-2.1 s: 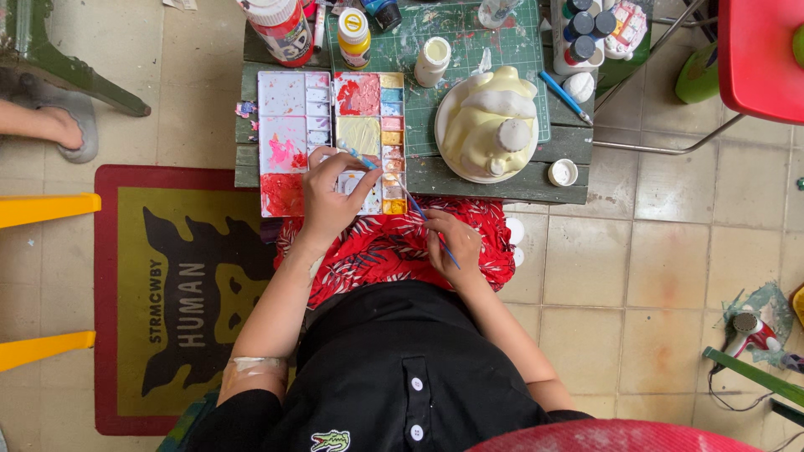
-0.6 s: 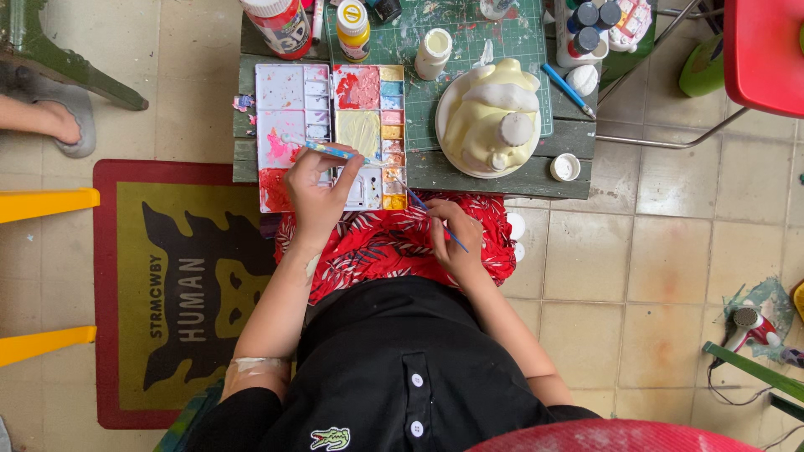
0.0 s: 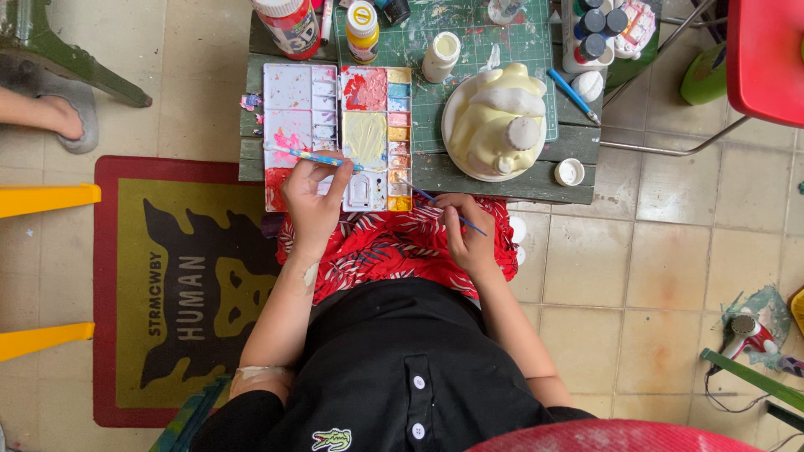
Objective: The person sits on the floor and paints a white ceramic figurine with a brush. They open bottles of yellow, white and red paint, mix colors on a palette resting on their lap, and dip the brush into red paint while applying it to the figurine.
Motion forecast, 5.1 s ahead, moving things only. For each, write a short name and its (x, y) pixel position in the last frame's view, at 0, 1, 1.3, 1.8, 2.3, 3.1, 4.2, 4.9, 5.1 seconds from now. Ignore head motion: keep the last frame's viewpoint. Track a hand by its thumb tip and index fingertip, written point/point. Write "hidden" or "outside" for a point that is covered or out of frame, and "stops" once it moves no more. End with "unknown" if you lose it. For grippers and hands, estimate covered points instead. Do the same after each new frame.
left hand: (348, 167)/(338, 156) (353, 165)/(343, 160) (353, 165)/(342, 160) (355, 165)/(344, 161) (357, 166)/(348, 164) (356, 167)/(344, 155) (373, 166)/(356, 162) (369, 168)/(355, 162) (362, 169)/(346, 158)

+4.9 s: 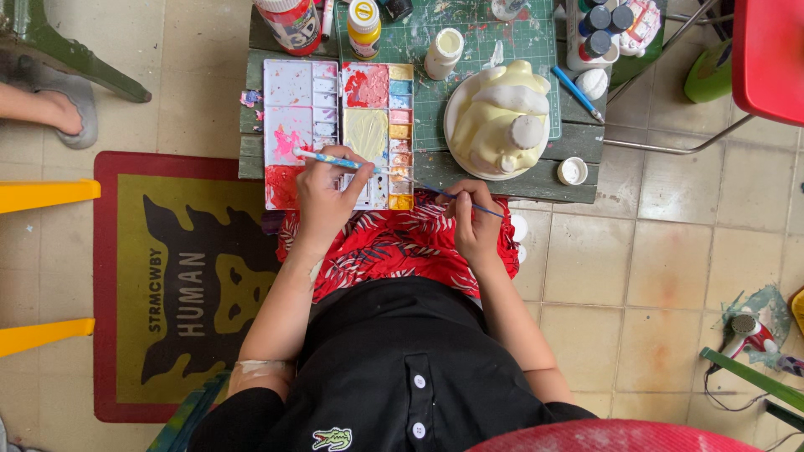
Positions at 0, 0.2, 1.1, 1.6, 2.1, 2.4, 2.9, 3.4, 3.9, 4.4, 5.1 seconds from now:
light blue and white paintbrush: (344, 163) (340, 163) (350, 168) (351, 170) (352, 171) (352, 172) (342, 168) (338, 171) (335, 173) (336, 173) (315, 173)
thin dark blue paintbrush: (455, 197) (457, 201) (442, 215) (446, 215) (434, 221) (437, 221) (434, 222) (432, 224) (433, 226) (432, 225) (438, 205)
left hand: (370, 166)/(356, 159) (363, 167)/(347, 155) (372, 171)/(359, 162) (374, 174)/(363, 165) (375, 175)/(364, 166) (375, 175)/(363, 167) (370, 167)/(351, 163) (366, 164)/(348, 166) (364, 161)/(348, 171) (364, 162)/(347, 172) (341, 159)/(326, 167)
right hand: (463, 191)/(454, 191) (465, 194)/(458, 193) (449, 216)/(445, 213) (449, 217)/(446, 213) (434, 222)/(432, 218) (439, 223)/(436, 217) (436, 225)/(433, 219) (433, 226)/(431, 220) (433, 227)/(432, 221) (433, 227)/(430, 221) (447, 205)/(441, 204)

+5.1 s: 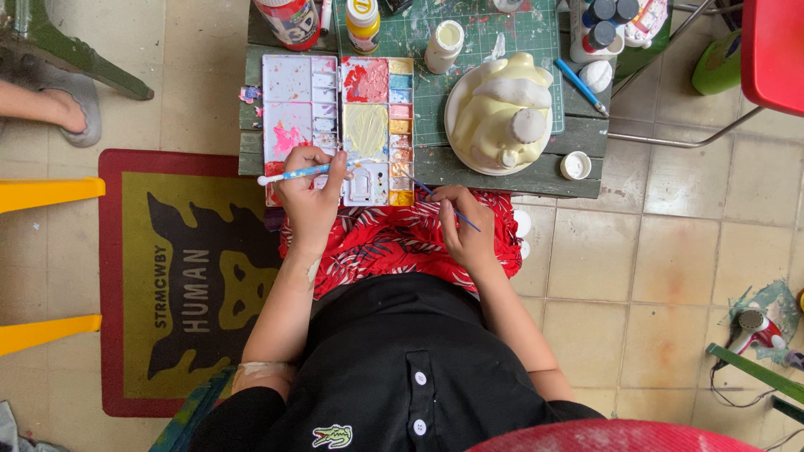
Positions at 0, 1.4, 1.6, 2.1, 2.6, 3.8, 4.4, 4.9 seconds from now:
thin dark blue paintbrush: (440, 201) (443, 197) (445, 195) (443, 195) (445, 195) (449, 194) stops
left hand: (341, 155)/(326, 163) (334, 156)/(339, 158) stops
right hand: (449, 200)/(443, 199) (455, 192)/(445, 194) (454, 191)/(444, 193) (455, 190)/(445, 192) (457, 186)/(447, 188) (456, 184)/(446, 187) (461, 181)/(449, 185) (464, 179)/(452, 183)

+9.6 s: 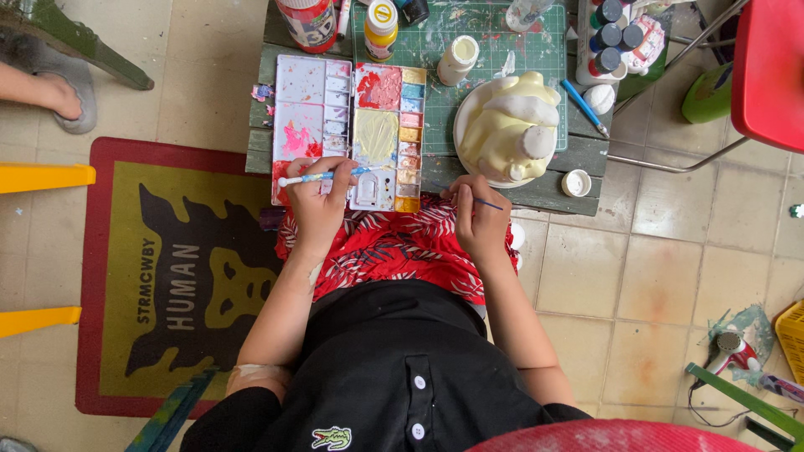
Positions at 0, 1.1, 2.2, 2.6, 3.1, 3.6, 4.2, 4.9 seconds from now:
right hand: (461, 183)/(452, 187) (460, 184)/(451, 188) (462, 181)/(451, 187) (465, 180)/(454, 182) (462, 181)/(455, 180) (460, 182)/(453, 181) (464, 188)/(460, 182) (464, 218)/(460, 210)

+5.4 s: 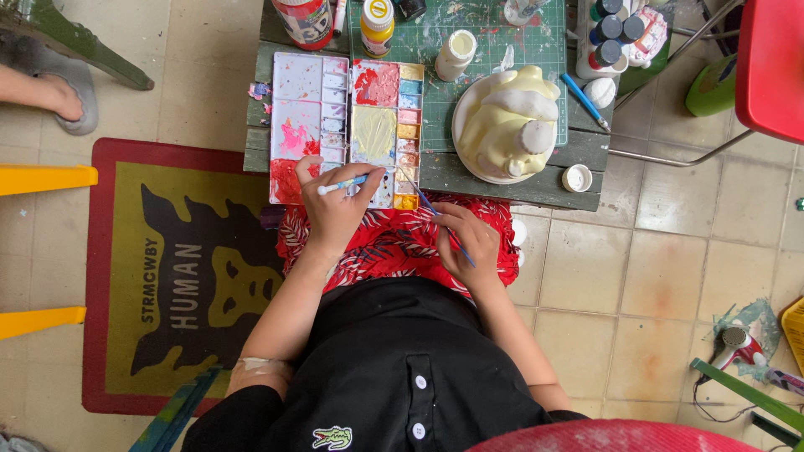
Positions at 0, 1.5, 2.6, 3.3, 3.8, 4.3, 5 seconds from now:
thin dark blue paintbrush: (438, 218) (457, 205) (455, 209) (455, 220) (449, 219) (431, 230) (429, 231)
left hand: (382, 170)/(372, 175) (362, 171)/(359, 168) (361, 168)/(356, 170) stops
right hand: (441, 225)/(437, 217) (463, 209)/(459, 203) (460, 212)/(456, 207) (457, 221)/(453, 215) (451, 222)/(446, 214) (436, 236)/(431, 231) (430, 234)/(426, 226)

